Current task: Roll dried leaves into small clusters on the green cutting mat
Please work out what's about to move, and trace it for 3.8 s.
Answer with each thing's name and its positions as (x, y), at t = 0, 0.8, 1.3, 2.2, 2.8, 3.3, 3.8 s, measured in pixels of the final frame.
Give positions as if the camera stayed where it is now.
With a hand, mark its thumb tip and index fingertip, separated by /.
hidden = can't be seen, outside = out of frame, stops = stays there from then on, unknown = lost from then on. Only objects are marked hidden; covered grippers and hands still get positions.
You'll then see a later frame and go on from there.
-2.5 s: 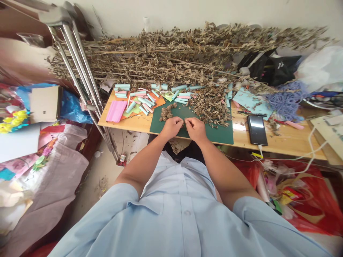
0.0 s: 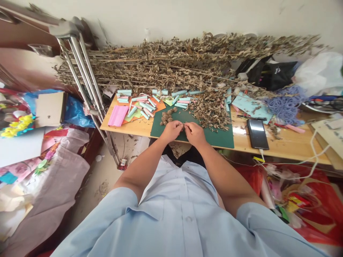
left hand: (183, 126)/(183, 130) (181, 126)/(182, 129) (181, 123)/(181, 128) (183, 124)/(181, 129) (181, 124)/(180, 122) (180, 124)/(181, 121) (183, 125)/(184, 119)

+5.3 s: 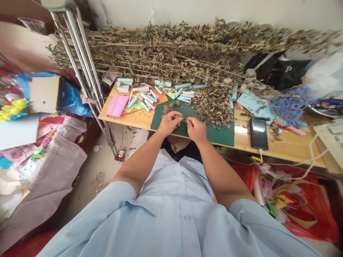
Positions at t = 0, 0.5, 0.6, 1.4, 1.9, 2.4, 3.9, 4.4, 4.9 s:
left hand: (183, 119)/(181, 116) (183, 121)/(184, 120) stops
right hand: (188, 122)/(185, 120) (186, 122)/(182, 120) (186, 123)/(182, 121) (188, 120)/(186, 121) (185, 124)/(182, 124) (185, 125)/(184, 127) (186, 124)/(185, 125) stops

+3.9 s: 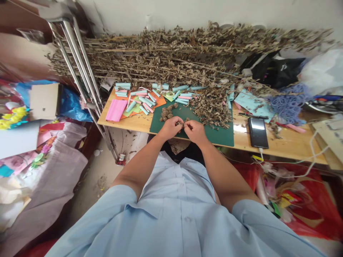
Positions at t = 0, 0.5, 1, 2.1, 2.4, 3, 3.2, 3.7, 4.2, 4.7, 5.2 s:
right hand: (185, 125)/(184, 127) (186, 123)/(184, 125) (185, 125)/(183, 126) (185, 124)/(183, 124) (185, 125)/(183, 127) (188, 122)/(187, 124) (188, 121)/(187, 121) (187, 122)/(184, 120) (186, 123)/(184, 123) stops

